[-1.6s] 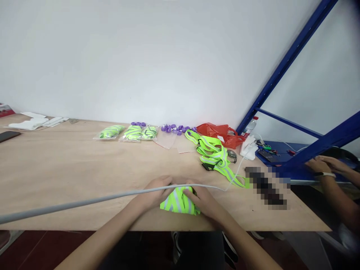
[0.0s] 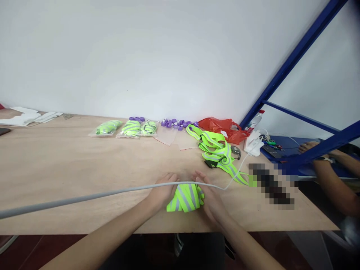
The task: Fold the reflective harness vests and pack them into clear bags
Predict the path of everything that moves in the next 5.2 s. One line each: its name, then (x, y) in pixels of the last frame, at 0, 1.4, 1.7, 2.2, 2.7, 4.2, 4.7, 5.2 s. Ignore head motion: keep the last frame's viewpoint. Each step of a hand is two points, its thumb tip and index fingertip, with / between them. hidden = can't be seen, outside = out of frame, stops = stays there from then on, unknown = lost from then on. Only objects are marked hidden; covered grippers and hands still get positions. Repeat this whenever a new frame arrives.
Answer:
neon reflective harness vest: (185, 197) (184, 201) (190, 204) (187, 207) (188, 204) (198, 203) (178, 196) (178, 209)
clear plastic zip bag: (166, 136) (166, 136) (166, 136) (166, 136) (166, 136) (166, 137) (179, 162) (178, 179)
left hand: (177, 180)/(177, 186) (185, 205)/(187, 189) (185, 207)/(187, 193) (185, 205)/(187, 193) (189, 201)/(194, 192) (165, 147)/(164, 143) (173, 168)/(173, 170) (174, 172)/(175, 172)
right hand: (194, 178)/(192, 170) (184, 204)/(189, 185) (196, 212)/(201, 187) (189, 209)/(189, 200) (186, 212)/(181, 190) (197, 201)/(193, 201) (182, 201)/(172, 191) (181, 215)/(171, 201)

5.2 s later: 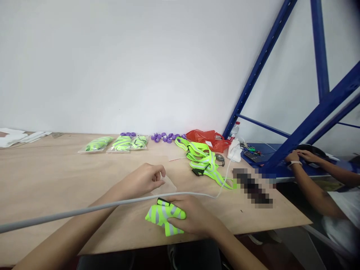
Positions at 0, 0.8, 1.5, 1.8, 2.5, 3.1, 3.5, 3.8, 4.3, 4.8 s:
neon reflective harness vest: (165, 216) (183, 215) (183, 196) (182, 198) (180, 196) (170, 183) (163, 175) (166, 181) (163, 184) (162, 180)
clear plastic zip bag: (164, 185) (135, 189) (165, 156) (167, 156) (173, 170) (167, 171) (162, 172) (165, 181) (162, 184) (162, 180)
left hand: (160, 179)/(162, 179) (170, 188)/(167, 193) (170, 191)/(175, 188) (174, 179)/(164, 156) (186, 194)/(183, 187) unknown
right hand: (168, 221)/(159, 208) (182, 204)/(179, 197) (183, 193)/(179, 189) (183, 194)/(180, 187) (183, 194)/(183, 188) (173, 198)/(175, 198) (170, 200)/(164, 201) (175, 192)/(173, 200) (175, 197)/(170, 192) (176, 179)/(171, 182)

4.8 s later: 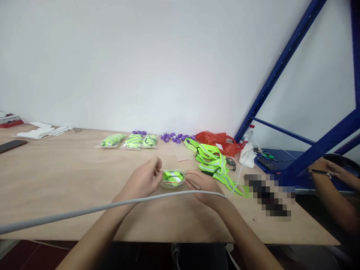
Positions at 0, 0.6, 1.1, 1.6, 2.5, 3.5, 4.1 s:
neon reflective harness vest: (173, 178) (171, 184) (175, 201) (176, 210) (176, 212) stops
clear plastic zip bag: (173, 179) (171, 183) (175, 199) (176, 208) (176, 212) stops
left hand: (161, 172)/(161, 171) (164, 173)/(165, 178) (176, 188)/(182, 182) (179, 198)/(179, 202) (179, 194)/(180, 193) (179, 193)/(179, 194) (181, 193)/(178, 196)
right hand: (186, 179)/(181, 182) (191, 172)/(189, 177) (184, 185)/(182, 180) (183, 199)/(178, 193) (190, 190)/(188, 196) (183, 191)/(183, 196) (181, 192)/(182, 198)

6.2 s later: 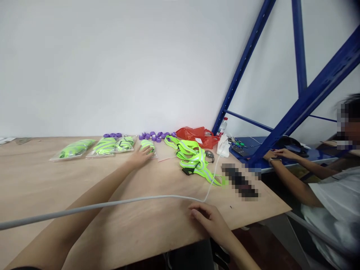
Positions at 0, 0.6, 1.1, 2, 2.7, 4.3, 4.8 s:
neon reflective harness vest: (192, 157) (192, 157) (193, 156) (186, 189) (168, 216) (151, 214) (141, 169)
left hand: (146, 157)/(153, 155) (167, 161)/(168, 152) (172, 171)/(171, 162) (172, 169)/(177, 168) (158, 215)/(162, 201) (133, 164)/(131, 176) (66, 136)/(66, 146)
right hand: (192, 209)/(187, 209) (188, 193)/(189, 172) (187, 175)/(189, 170) (198, 192)/(192, 195) (185, 196)/(181, 190) (174, 179)/(171, 164) unknown

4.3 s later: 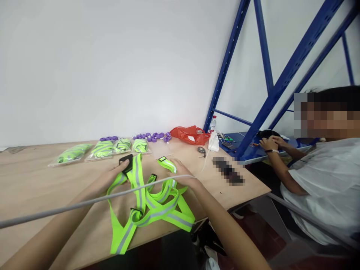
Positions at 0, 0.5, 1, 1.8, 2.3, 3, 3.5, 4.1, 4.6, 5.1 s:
neon reflective harness vest: (151, 202) (139, 165) (139, 190) (147, 183) (141, 192) (130, 206) (146, 192) (142, 192) (138, 190) (135, 192)
left hand: (133, 160)/(131, 172) (70, 139)/(70, 148) (95, 174)/(90, 172) (139, 169)/(138, 174) (136, 150)/(134, 149) (105, 206)/(114, 190) unknown

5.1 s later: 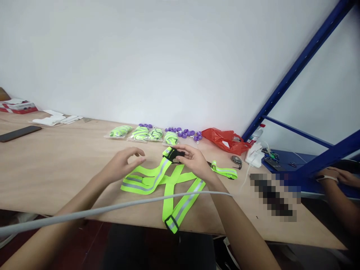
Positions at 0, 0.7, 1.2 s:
left hand: (147, 158)/(144, 158) (158, 173)/(158, 161) (149, 161)/(147, 148)
right hand: (176, 157)/(172, 146) (166, 174)/(160, 160) (192, 165)/(187, 160)

